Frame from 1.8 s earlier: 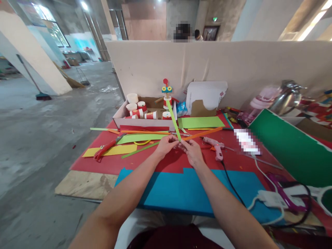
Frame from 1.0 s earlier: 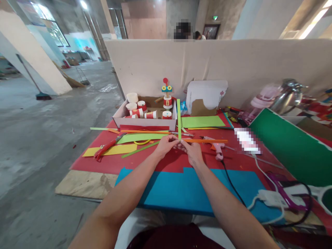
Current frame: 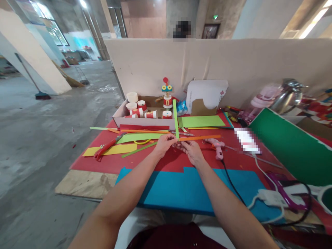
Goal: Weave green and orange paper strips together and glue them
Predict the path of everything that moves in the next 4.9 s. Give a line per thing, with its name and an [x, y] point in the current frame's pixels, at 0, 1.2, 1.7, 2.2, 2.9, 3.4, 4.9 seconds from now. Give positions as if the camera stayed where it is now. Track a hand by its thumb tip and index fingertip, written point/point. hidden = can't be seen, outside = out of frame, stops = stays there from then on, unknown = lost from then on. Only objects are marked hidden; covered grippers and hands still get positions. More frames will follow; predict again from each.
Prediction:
woven green and orange paper strips: [178, 138] [181, 138] [179, 136] [180, 137] [185, 136] [187, 135] [178, 137]
left hand: [180, 139]/[177, 141] [181, 140]/[180, 139] [179, 138]/[178, 138] [179, 138]/[178, 141] [171, 130]/[169, 134] [160, 124]/[161, 126] [180, 138]/[177, 140]
right hand: [180, 141]/[179, 141] [181, 137]/[181, 137] [180, 137]/[179, 136] [179, 138]/[179, 138] [184, 136]/[186, 138] [187, 133]/[189, 136] [180, 137]/[179, 140]

